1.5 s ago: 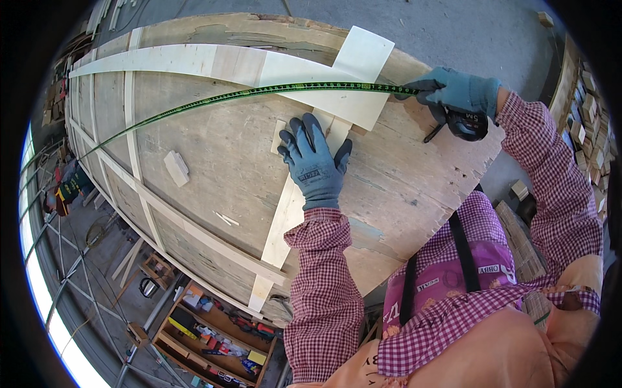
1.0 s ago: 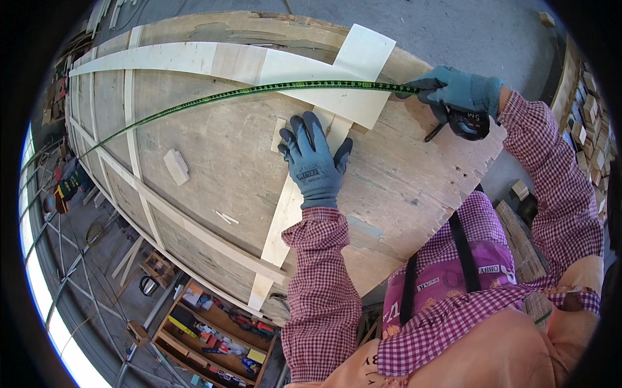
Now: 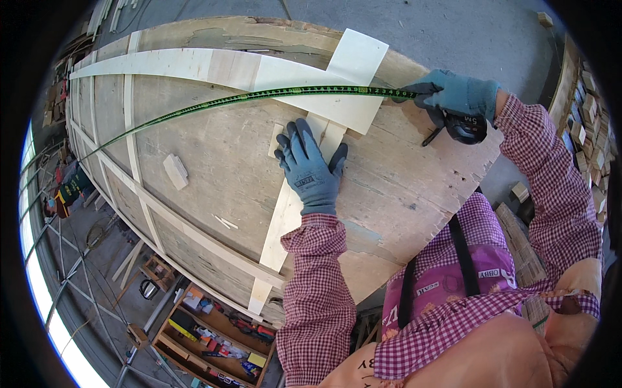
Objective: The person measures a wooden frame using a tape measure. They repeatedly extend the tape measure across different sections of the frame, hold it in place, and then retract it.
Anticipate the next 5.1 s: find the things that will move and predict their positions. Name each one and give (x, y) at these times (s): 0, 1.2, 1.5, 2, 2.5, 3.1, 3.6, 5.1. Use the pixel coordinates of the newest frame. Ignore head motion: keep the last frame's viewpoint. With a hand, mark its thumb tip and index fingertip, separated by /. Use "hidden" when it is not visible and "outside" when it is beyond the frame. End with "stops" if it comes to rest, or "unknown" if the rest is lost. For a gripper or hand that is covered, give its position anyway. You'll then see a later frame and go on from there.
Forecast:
left hand: (345, 147)/(297, 124) (354, 129)/(296, 122) (353, 128)/(297, 121) (354, 128)/(298, 124) (362, 140)/(297, 126) (377, 126)/(301, 115) (380, 129)/(304, 117) (390, 126)/(323, 118)
right hand: (423, 102)/(407, 93) (421, 106)/(410, 100) (421, 106)/(408, 97) (421, 106)/(410, 99) (421, 108)/(407, 98) (420, 105)/(408, 96) (422, 108)/(409, 99) (430, 106)/(419, 109)

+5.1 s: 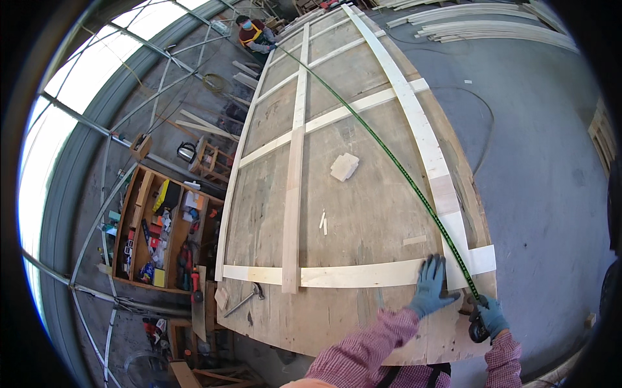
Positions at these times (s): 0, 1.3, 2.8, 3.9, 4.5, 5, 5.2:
left hand: (457, 294)/(443, 257) (442, 300)/(442, 281) (454, 281)/(464, 259) (481, 293)/(485, 297) stops
right hand: (478, 305)/(472, 302) (477, 314)/(473, 313) (480, 315)/(480, 309) (484, 279)/(487, 234) (482, 273)/(480, 234) (482, 270)/(480, 234) (483, 268)/(479, 235)

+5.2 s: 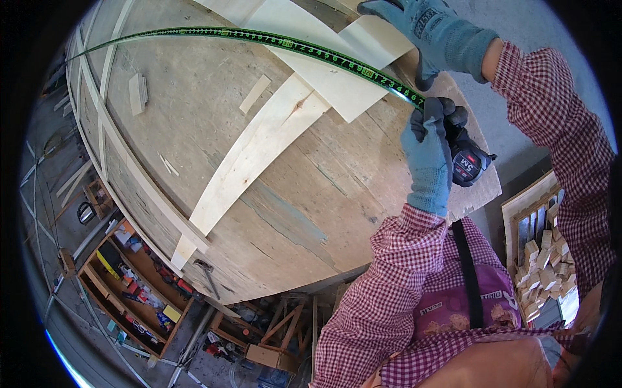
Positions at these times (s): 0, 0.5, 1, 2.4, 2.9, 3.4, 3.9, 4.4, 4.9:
black tape measure with green blade: (467, 163) (467, 163) (466, 164) (467, 164) (467, 165) (465, 166) (470, 161) (431, 142) (546, 65)
left hand: (432, 100)/(446, 106) (432, 101)/(448, 105) (430, 101)/(446, 106) (431, 104)/(446, 106) (430, 105)/(445, 108) (430, 105)/(445, 109) (435, 100)/(449, 108) (410, 109)/(415, 108) outside
right hand: (410, 61)/(363, 12) (410, 69)/(362, 12) (411, 74)/(362, 13) (408, 68)/(363, 15) (408, 68)/(364, 15) (408, 68)/(363, 14) (411, 58)/(369, 11) (524, 116)/(524, 74) (569, 57)/(555, 49)

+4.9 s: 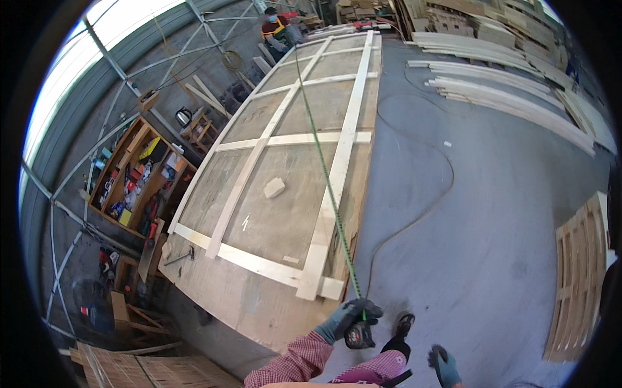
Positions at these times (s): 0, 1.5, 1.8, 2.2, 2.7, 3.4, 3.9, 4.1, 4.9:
black tape measure with green blade: (359, 333) hidden hidden (466, 55) (435, 41) (398, 24) (385, 27) (380, 25) (378, 27)
left hand: (363, 302)/(372, 307) (419, 101)/(420, 109) (406, 81)/(409, 92) (392, 60)/(395, 72) (373, 43)/(374, 46) (359, 34)/(359, 39) (366, 36)/(369, 41) (373, 38)/(375, 42) (378, 32)/(379, 37)
right hand: (434, 355)/(433, 349) (511, 107)/(510, 113) (492, 87)/(493, 92) (460, 56)/(461, 60) (430, 41)/(431, 45) (394, 24)/(394, 27) (384, 27)/(384, 30) (378, 26)/(377, 29) (375, 28)/(375, 30)

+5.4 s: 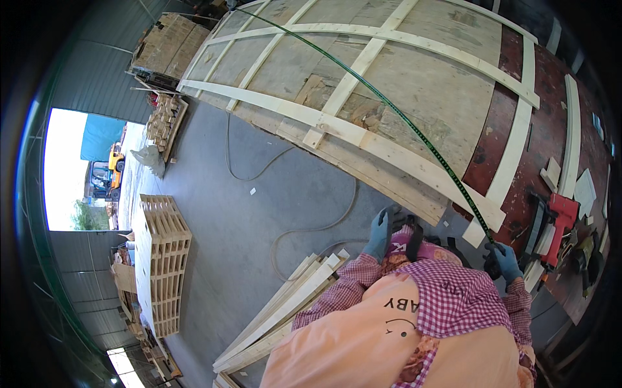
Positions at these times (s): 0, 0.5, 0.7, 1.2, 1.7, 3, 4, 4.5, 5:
left hand: (388, 209)/(397, 208) (386, 205)/(395, 204) (389, 201)/(396, 199) (413, 195)/(414, 185) (446, 182)/(452, 161) (452, 187)/(460, 168) (451, 187)/(461, 171) (450, 190)/(458, 171) (432, 200)/(446, 171)
right hand: (493, 250)/(491, 246) (494, 247)/(490, 247) (495, 247)/(496, 243) (494, 244)/(494, 243) (495, 246)/(496, 245) (496, 246)/(497, 243) (495, 245)/(496, 233) stops

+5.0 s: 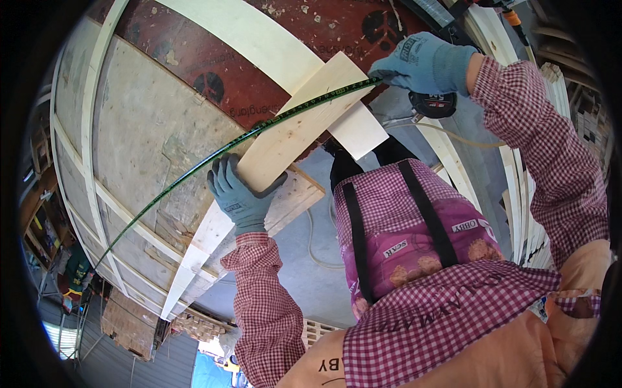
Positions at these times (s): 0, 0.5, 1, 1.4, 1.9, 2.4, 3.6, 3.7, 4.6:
black tape measure with green blade: (433, 103) (438, 104) (438, 103) (441, 99) (441, 99) (444, 98) (438, 87) (440, 86) (451, 87)
left hand: (280, 175)/(232, 155) (280, 180)/(232, 157) (278, 181)/(231, 158) (282, 181)/(233, 158) (279, 181)/(233, 159) (281, 184)/(235, 159) (355, 138)/(368, 118) (354, 129)/(371, 110) (355, 125)/(384, 119)
right hand: (390, 78)/(374, 69) (397, 76)/(389, 75) (399, 76)/(388, 74) (401, 72)/(391, 70) (406, 77)/(392, 72) (428, 91)/(407, 81) (398, 74)/(385, 71) (403, 79)/(392, 75) (412, 81)/(409, 78)

